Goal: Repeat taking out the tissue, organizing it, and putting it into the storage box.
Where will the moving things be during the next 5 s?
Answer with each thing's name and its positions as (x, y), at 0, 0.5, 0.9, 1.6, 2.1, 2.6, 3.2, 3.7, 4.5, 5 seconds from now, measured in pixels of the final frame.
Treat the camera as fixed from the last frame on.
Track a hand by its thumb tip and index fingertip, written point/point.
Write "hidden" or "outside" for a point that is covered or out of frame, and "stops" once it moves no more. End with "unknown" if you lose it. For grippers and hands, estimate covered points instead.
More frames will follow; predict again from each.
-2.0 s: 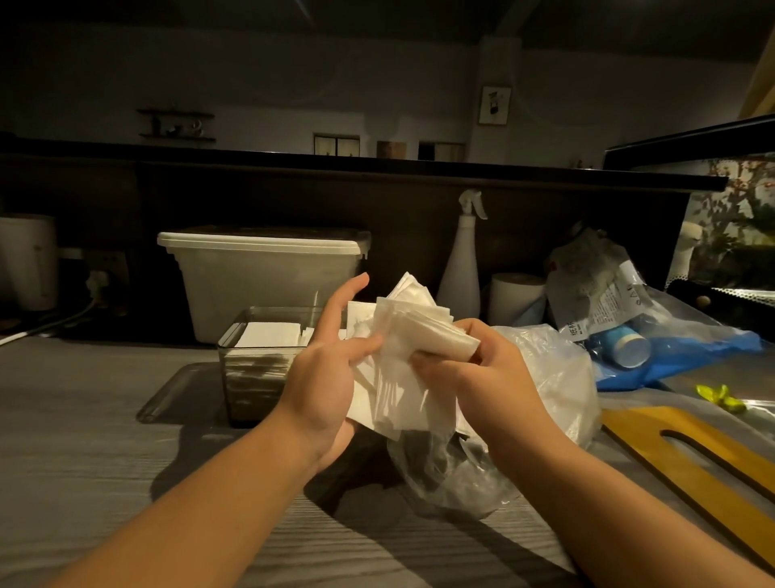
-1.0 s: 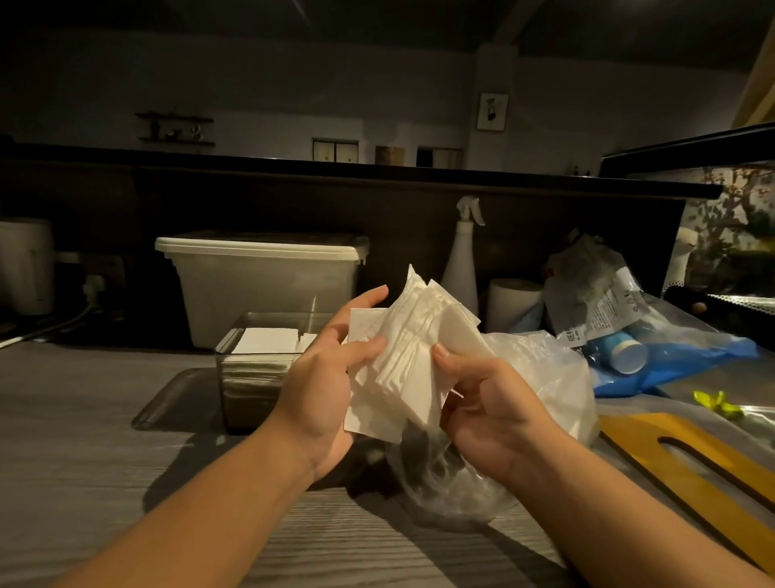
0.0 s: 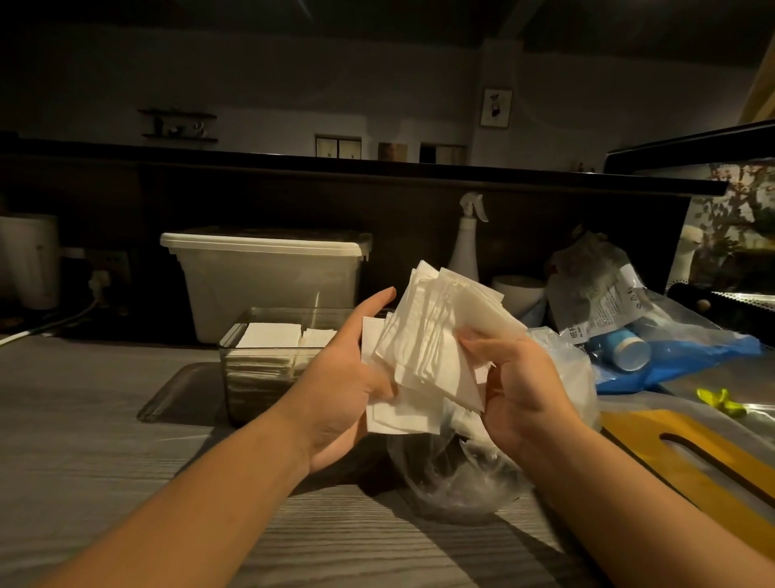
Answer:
stack of white tissues: (430, 346) (414, 361) (406, 357) (411, 345) (330, 384) (299, 444) (306, 448) (305, 441) (314, 447) (312, 445)
left hand: (398, 392)/(406, 286) (378, 324)/(413, 320) (396, 348)/(397, 319) (430, 377)/(398, 323) (315, 404)/(303, 343) (281, 466)/(283, 359) (277, 469)/(290, 357) (295, 462)/(287, 361) (298, 453)/(298, 361) (297, 468)/(296, 363)
right hand: (452, 341)/(460, 318) (432, 357)/(436, 325) (424, 350)/(422, 337) (417, 372)/(408, 325) (341, 423)/(345, 362) (311, 452)/(324, 377) (332, 468)/(327, 379) (324, 460)/(324, 376) (338, 455)/(333, 385) (327, 465)/(333, 375)

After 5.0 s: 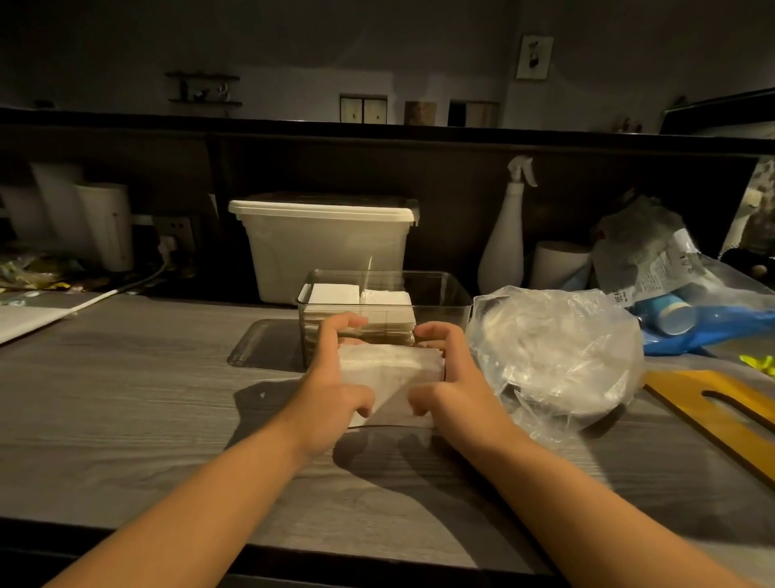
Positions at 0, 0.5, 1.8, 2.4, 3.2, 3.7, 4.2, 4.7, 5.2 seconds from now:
stack of white tissues: (390, 384) (381, 386) (384, 377) (388, 380) (388, 378) (387, 372) (436, 258) (436, 254) (438, 285)
left hand: (377, 403)/(373, 316) (366, 404)/(372, 326) (370, 384)/(361, 315) (358, 385)/(360, 320) (348, 384)/(342, 330) (352, 379)/(337, 337) (400, 272)/(382, 235) (412, 270)/(404, 249) (432, 297)/(418, 283)
right hand: (404, 400)/(406, 327) (395, 405)/(395, 324) (406, 384)/(405, 327) (421, 380)/(414, 324) (419, 386)/(419, 344) (416, 381)/(419, 344) (468, 274)/(472, 237) (450, 236)/(459, 211) (440, 274)/(418, 258)

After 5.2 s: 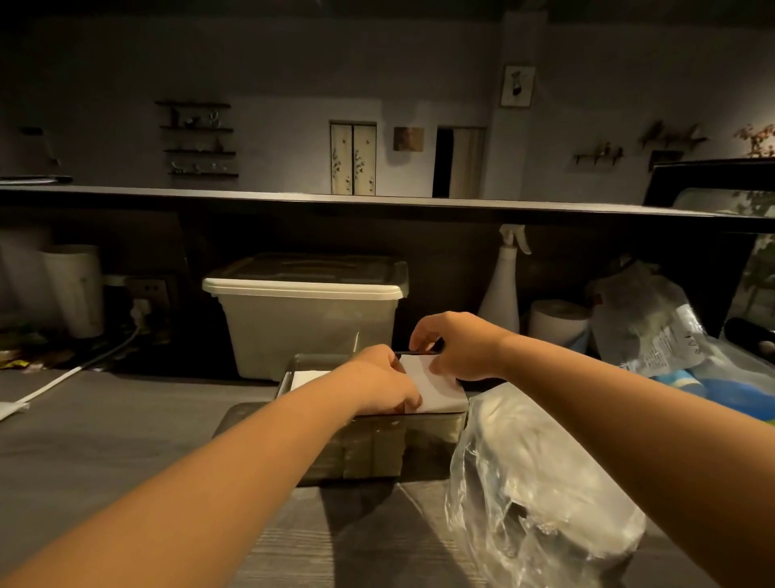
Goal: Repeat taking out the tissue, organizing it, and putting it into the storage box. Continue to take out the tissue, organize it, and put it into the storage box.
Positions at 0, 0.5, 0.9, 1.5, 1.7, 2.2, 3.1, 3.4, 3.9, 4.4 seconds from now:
stack of white tissues: (430, 386) (432, 421) (426, 445) (427, 448) (426, 447) (433, 454) stops
clear plastic bag of tissues: (539, 491) (539, 491) (539, 491) (539, 491) (539, 491) (539, 491) (562, 490) (564, 487) (563, 481) (563, 467)
left hand: (423, 399)/(408, 377) (415, 405)/(408, 403) (399, 387)/(399, 393) (397, 394)/(403, 396) (393, 387)/(405, 391) (440, 385)/(454, 379) (525, 470)/(548, 428) (532, 492)/(538, 430) (510, 490)/(534, 392) (520, 490)/(530, 397)
right hand: (432, 362)/(407, 343) (426, 389)/(400, 380) (415, 396)/(409, 397) (421, 452)/(395, 405) (413, 440)/(404, 405) (476, 390)/(457, 380) (526, 437)/(520, 412) (578, 449)/(565, 421) (506, 466)/(502, 411) (539, 478)/(532, 409)

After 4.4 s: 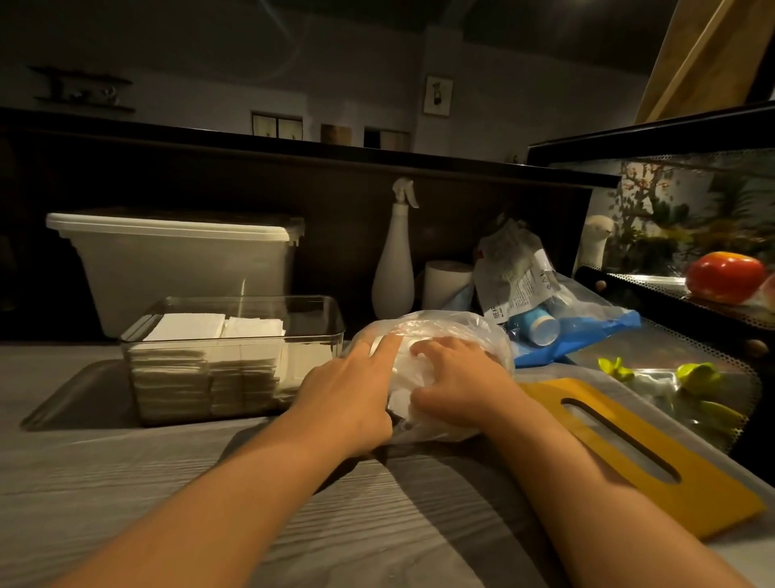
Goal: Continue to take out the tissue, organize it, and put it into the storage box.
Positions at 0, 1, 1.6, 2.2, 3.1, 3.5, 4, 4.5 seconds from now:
single folded white tissue: hidden hidden (419, 356) (395, 352) (399, 336) (416, 344) (404, 355) (376, 343)
left hand: (392, 403)/(400, 316) (391, 387)/(400, 314) (411, 376)/(409, 349) (370, 311)/(374, 314) (390, 304)/(388, 256) (433, 340)/(416, 331) (415, 319)/(425, 321) (377, 316)/(392, 332)
right hand: (411, 393)/(411, 338) (449, 359)/(433, 329) (430, 341)/(428, 335) (457, 345)/(426, 347) (427, 323)/(423, 315) (435, 308)/(427, 305) (425, 308)/(417, 315) (428, 385)/(420, 336)

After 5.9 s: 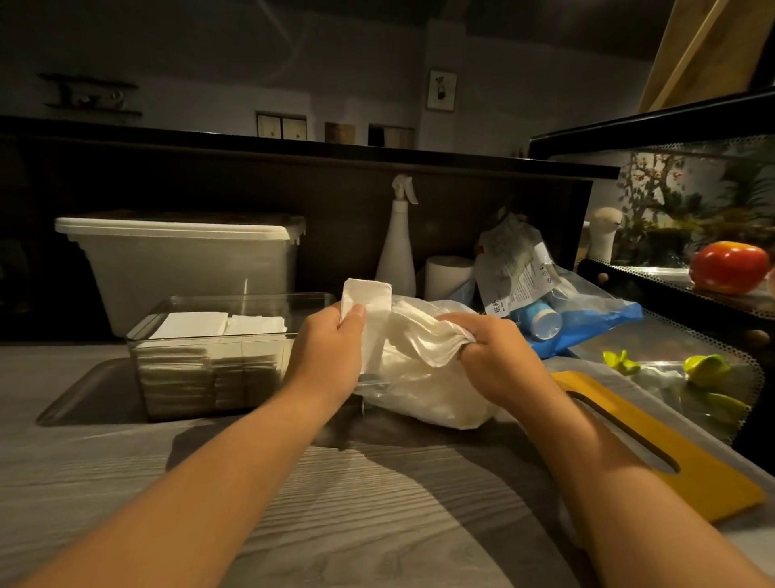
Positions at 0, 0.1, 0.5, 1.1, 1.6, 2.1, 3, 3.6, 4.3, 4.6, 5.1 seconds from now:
single folded white tissue: (367, 323) (363, 321) (310, 275) hidden hidden hidden hidden hidden hidden hidden hidden
bunch of white tissues: (426, 336) (429, 326) (397, 305) (332, 336) (323, 337) (320, 339) (323, 346) (326, 356) (309, 341) stops
left hand: (356, 295)/(372, 319) (349, 291)/(366, 312) (294, 244)/(311, 276) (267, 272)/(329, 290) (325, 331)/(325, 314) (318, 327)/(320, 313) (312, 301)/(335, 312) (324, 304)/(347, 316) (299, 307)/(304, 297) (307, 307)/(322, 302) (326, 326)/(316, 299)
right hand: (464, 341)/(424, 317) (454, 336)/(417, 321) (427, 322)/(413, 311) (368, 310)/(353, 305) (367, 273)/(351, 283) (347, 294)/(359, 282) (365, 288)/(366, 282) (359, 297)/(365, 291) (340, 302)/(348, 299) (340, 307)/(344, 302) (328, 312)/(339, 291)

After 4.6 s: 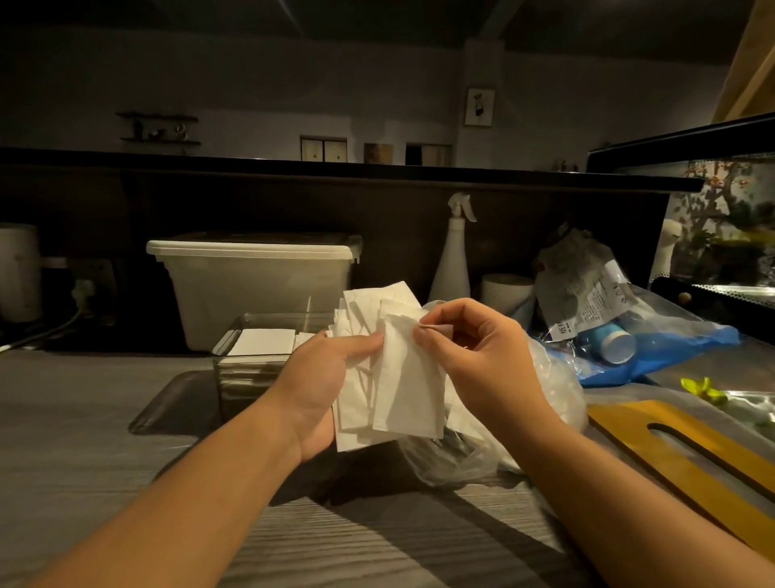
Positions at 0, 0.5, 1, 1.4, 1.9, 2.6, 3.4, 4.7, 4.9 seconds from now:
bunch of white tissues: (385, 366) (383, 366) (384, 364) (383, 365) (390, 368) (382, 368) (380, 376) stops
left hand: (385, 328)/(399, 323) (403, 347)/(391, 320) (400, 348)/(391, 319) (385, 320)/(399, 321) (411, 342)/(413, 326) (383, 325)/(386, 327) (391, 334)/(398, 330) (382, 346)/(383, 348) (383, 346)/(381, 349)
right hand: (417, 328)/(420, 323) (405, 333)/(415, 312) (394, 362)/(409, 332) (406, 349)/(408, 342) (412, 330)/(420, 326) (410, 341)/(422, 339) (426, 345)/(418, 338) (423, 323)/(411, 316) (436, 333)/(423, 327)

